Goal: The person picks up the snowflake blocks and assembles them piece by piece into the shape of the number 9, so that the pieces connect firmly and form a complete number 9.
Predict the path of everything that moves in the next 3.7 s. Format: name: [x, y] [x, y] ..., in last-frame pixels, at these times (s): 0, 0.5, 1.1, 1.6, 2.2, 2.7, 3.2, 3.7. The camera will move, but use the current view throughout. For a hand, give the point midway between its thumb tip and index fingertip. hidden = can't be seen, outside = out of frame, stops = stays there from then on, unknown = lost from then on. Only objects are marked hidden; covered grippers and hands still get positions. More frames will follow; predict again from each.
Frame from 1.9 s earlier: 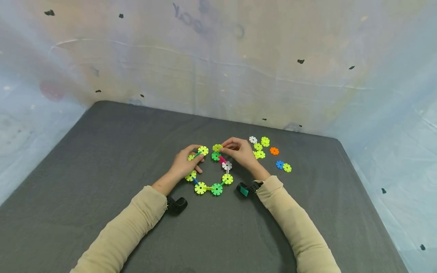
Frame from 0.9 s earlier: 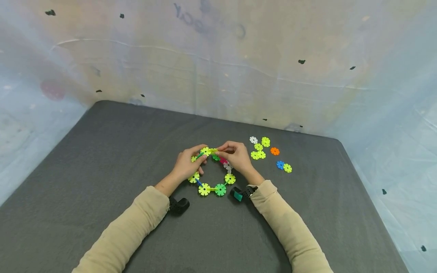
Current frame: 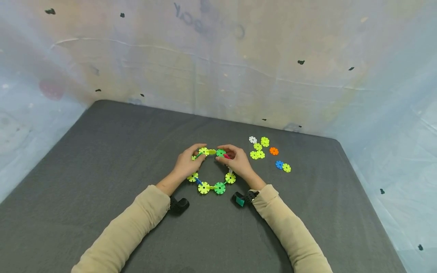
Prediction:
yellow-green snowflake block: [212, 152] [211, 153] [214, 153] [221, 150] [220, 149] [214, 146] [210, 147] [209, 147]

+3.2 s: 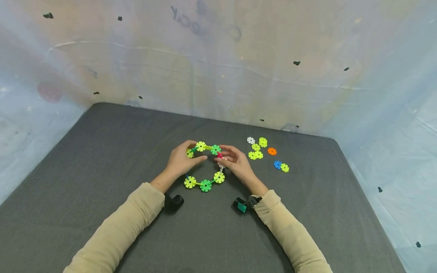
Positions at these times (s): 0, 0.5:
left hand: [199, 150] [209, 148]

